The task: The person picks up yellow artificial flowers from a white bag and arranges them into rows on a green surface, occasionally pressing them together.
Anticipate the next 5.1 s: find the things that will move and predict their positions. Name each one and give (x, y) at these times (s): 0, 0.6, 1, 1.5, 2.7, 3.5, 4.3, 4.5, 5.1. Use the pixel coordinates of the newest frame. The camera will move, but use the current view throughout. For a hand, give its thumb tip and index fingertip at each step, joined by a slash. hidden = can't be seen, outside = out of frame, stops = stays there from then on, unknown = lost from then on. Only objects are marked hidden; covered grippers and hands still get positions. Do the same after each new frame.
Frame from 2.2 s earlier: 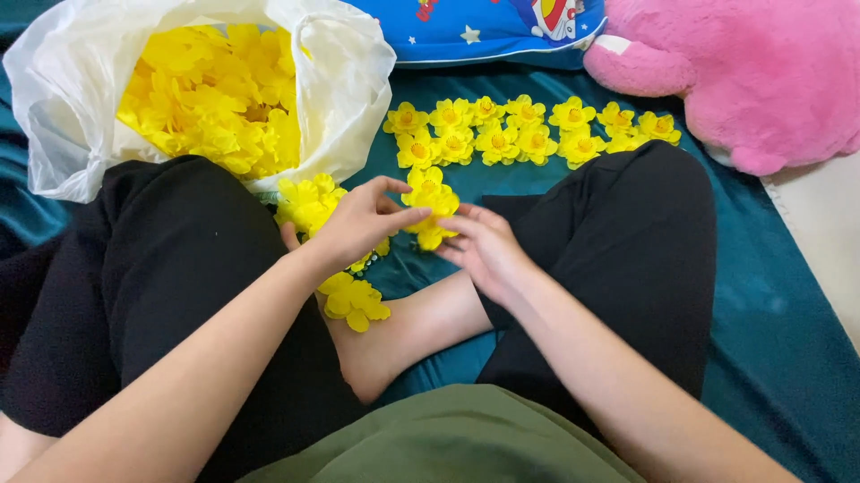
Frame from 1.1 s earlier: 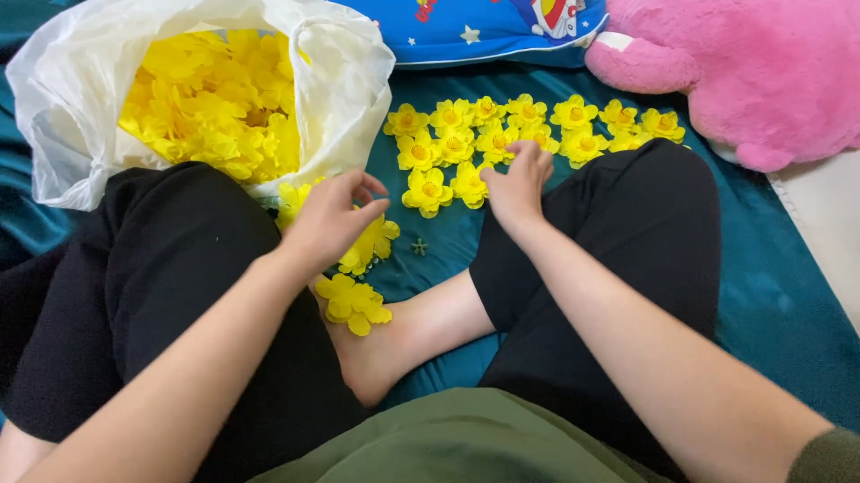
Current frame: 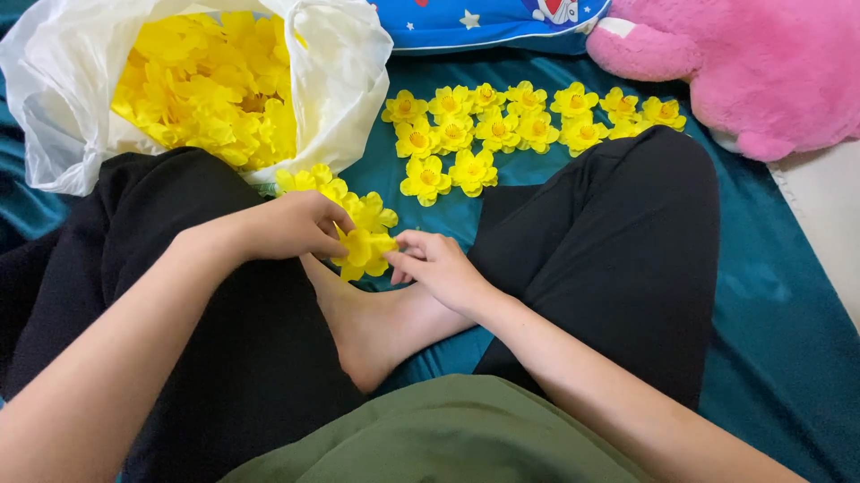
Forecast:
flat yellow petal layer: (364, 252) (376, 268) (370, 276) stops
bunch of loose yellow petals: (336, 201) (336, 201) (340, 230) (325, 183) (318, 190) (320, 188) (320, 185) (322, 186) (329, 184)
left hand: (348, 249)/(355, 239) (375, 232)/(372, 179) (355, 247)/(351, 213) (331, 166)/(312, 156) (324, 176)/(309, 162) (327, 177)/(310, 165) (329, 179)/(311, 161) (330, 176)/(316, 161) (344, 167)/(337, 165)
right hand: (385, 257)/(383, 261) (399, 272)/(406, 247) (400, 279)/(401, 251) (395, 277)/(395, 252) (397, 281)/(394, 259) (399, 282)/(394, 262) (399, 282)/(393, 264) stops

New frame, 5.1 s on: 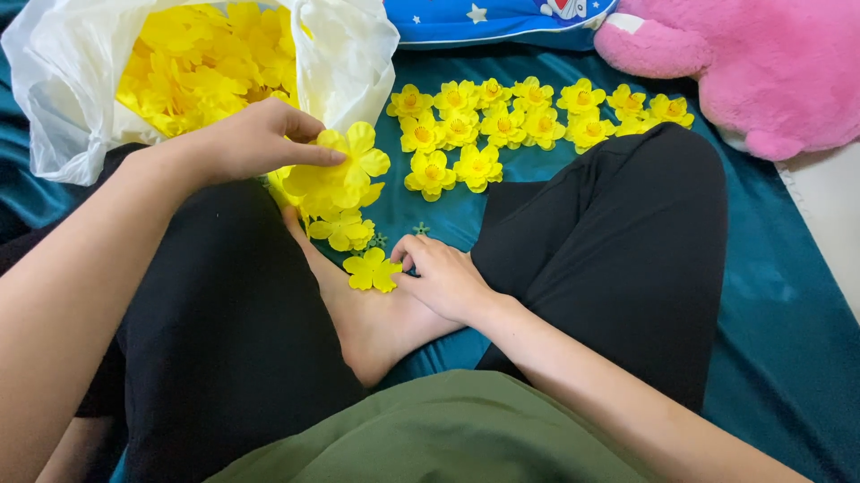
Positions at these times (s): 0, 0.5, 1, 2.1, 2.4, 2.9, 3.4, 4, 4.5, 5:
bunch of loose yellow petals: (333, 176) (327, 190) (335, 205) (367, 207) stops
left hand: (348, 159)/(341, 157) (341, 181)/(331, 174) (351, 193)/(335, 195) (240, 62)/(251, 64) (258, 72)/(269, 73) (264, 100)/(245, 92) (267, 103)/(245, 94) (255, 39)/(236, 22) (412, 220)/(409, 207) (405, 227)/(400, 209)
right hand: (400, 276)/(396, 264) (401, 278)/(397, 269) (402, 275)/(394, 263) (407, 264)/(407, 232) (405, 264)/(403, 236) (401, 264)/(399, 238) (401, 264)/(399, 239) (414, 243)/(414, 217) (413, 215)/(401, 200) (409, 225)/(393, 203)

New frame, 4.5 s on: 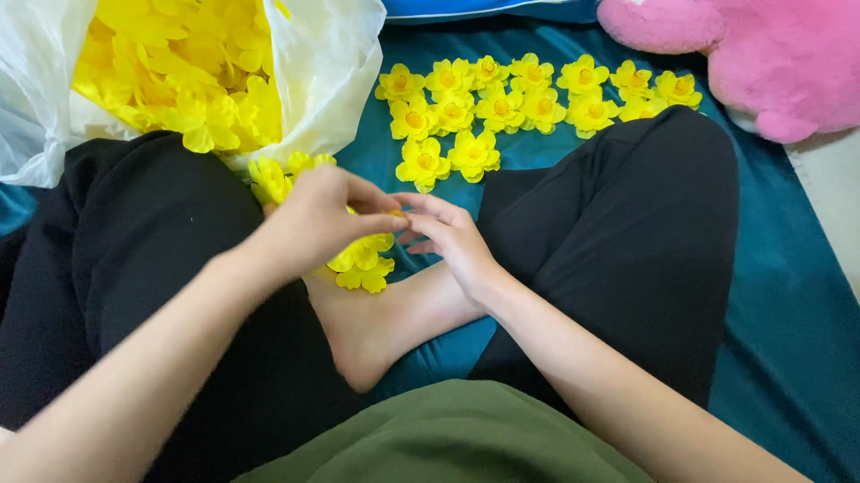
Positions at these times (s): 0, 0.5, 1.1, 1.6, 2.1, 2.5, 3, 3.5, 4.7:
left hand: (405, 223)/(401, 207) (398, 229)/(392, 208) (395, 212)/(389, 203) (275, 189)/(300, 163) (273, 126)/(262, 111) (298, 194)/(300, 183) (325, 226)/(290, 195) (310, 189)/(284, 182) (399, 223)/(394, 220)
right hand: (406, 214)/(393, 197) (402, 226)/(384, 200) (403, 226)/(383, 211) (399, 226)/(383, 212) (401, 227)/(383, 213) (402, 228)/(382, 214) (406, 230)/(384, 213) (398, 231)/(384, 210) (409, 227)/(423, 199)

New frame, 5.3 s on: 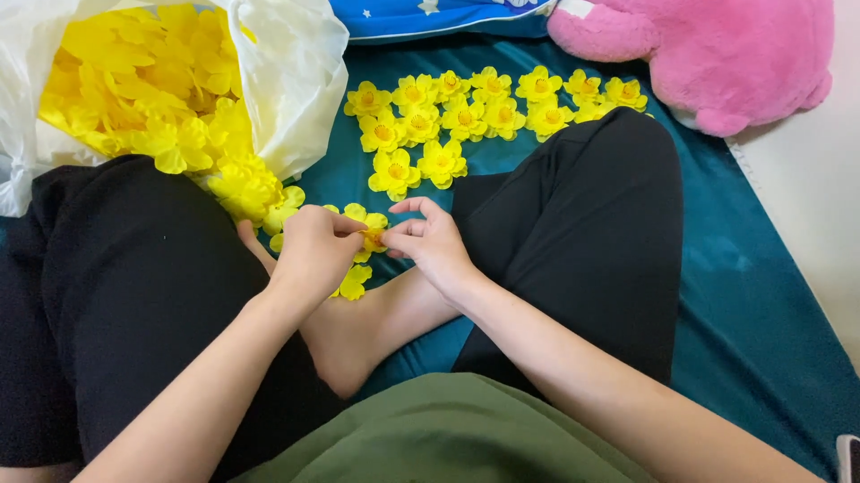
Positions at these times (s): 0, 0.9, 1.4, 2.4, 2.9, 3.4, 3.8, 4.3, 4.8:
small orange flower center: (375, 237) (374, 233) (369, 231) (379, 228) (395, 211) (382, 217) (377, 217) (375, 231) (375, 229)
small yellow petal layer: (374, 229) (370, 232) (370, 234) (375, 228) (394, 209) (382, 217) (375, 216) (369, 233) (370, 231)
flat yellow petal layer: hidden hidden hidden (344, 227) (363, 234) (323, 178) (339, 198) (346, 195) (324, 178)
left hand: (365, 237)/(360, 225) (365, 224)/(361, 228) (370, 232)/(358, 224) (339, 232)/(333, 212) (357, 243)/(362, 218) (316, 180)/(322, 175) (317, 201)/(320, 190) (330, 186)/(324, 207) (320, 179)/(315, 192)
right hand: (379, 237)/(390, 209) (381, 233)/(399, 219) (375, 221)/(399, 198) (377, 227)/(368, 220) (396, 211)/(390, 200) (387, 218)/(377, 202) (376, 223)/(375, 195) (371, 232)/(368, 220) (372, 232)/(366, 219)

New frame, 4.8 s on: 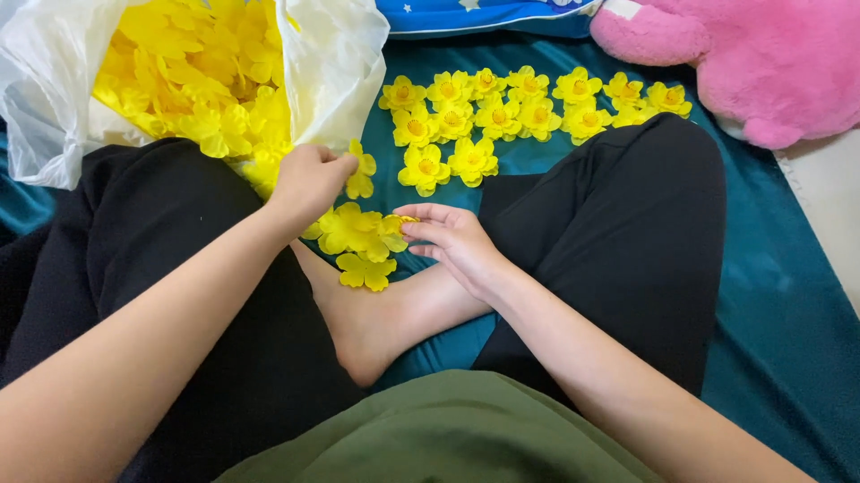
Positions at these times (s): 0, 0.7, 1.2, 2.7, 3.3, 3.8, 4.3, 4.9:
small orange flower center: (406, 223) (402, 218) (399, 219) (400, 231) (400, 233) (399, 239) stops
flat yellow petal layer: (357, 169) (393, 196) (400, 211) (401, 228) (405, 229) (399, 237) stops
left hand: (354, 170)/(348, 183) (385, 201)/(377, 168) (390, 215)/(395, 177) (388, 222)/(387, 164) (384, 233)/(376, 177) (412, 221)/(400, 159) (396, 225)/(404, 182) (400, 231)/(412, 191)
right hand: (403, 225)/(397, 212) (402, 225)/(421, 189) (401, 228)/(419, 194) (393, 231)/(407, 196) (396, 233)/(419, 201) (390, 240)/(415, 200) (392, 238)/(416, 200) (388, 247)/(407, 203)

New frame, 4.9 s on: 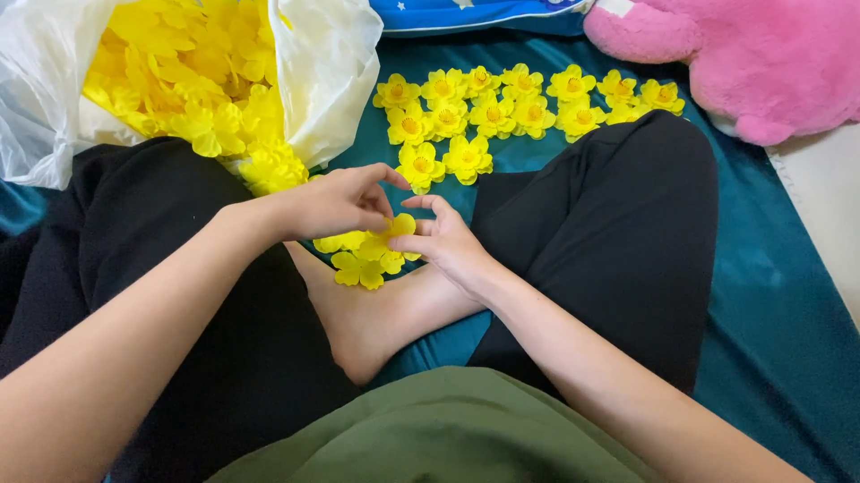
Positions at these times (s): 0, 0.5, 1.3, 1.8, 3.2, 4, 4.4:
left hand: (395, 230)/(407, 190) (392, 228)/(401, 184) (379, 243)/(376, 193) (402, 220)/(398, 183) (377, 217)/(367, 189) (383, 239)/(379, 203) (395, 231)/(386, 187)

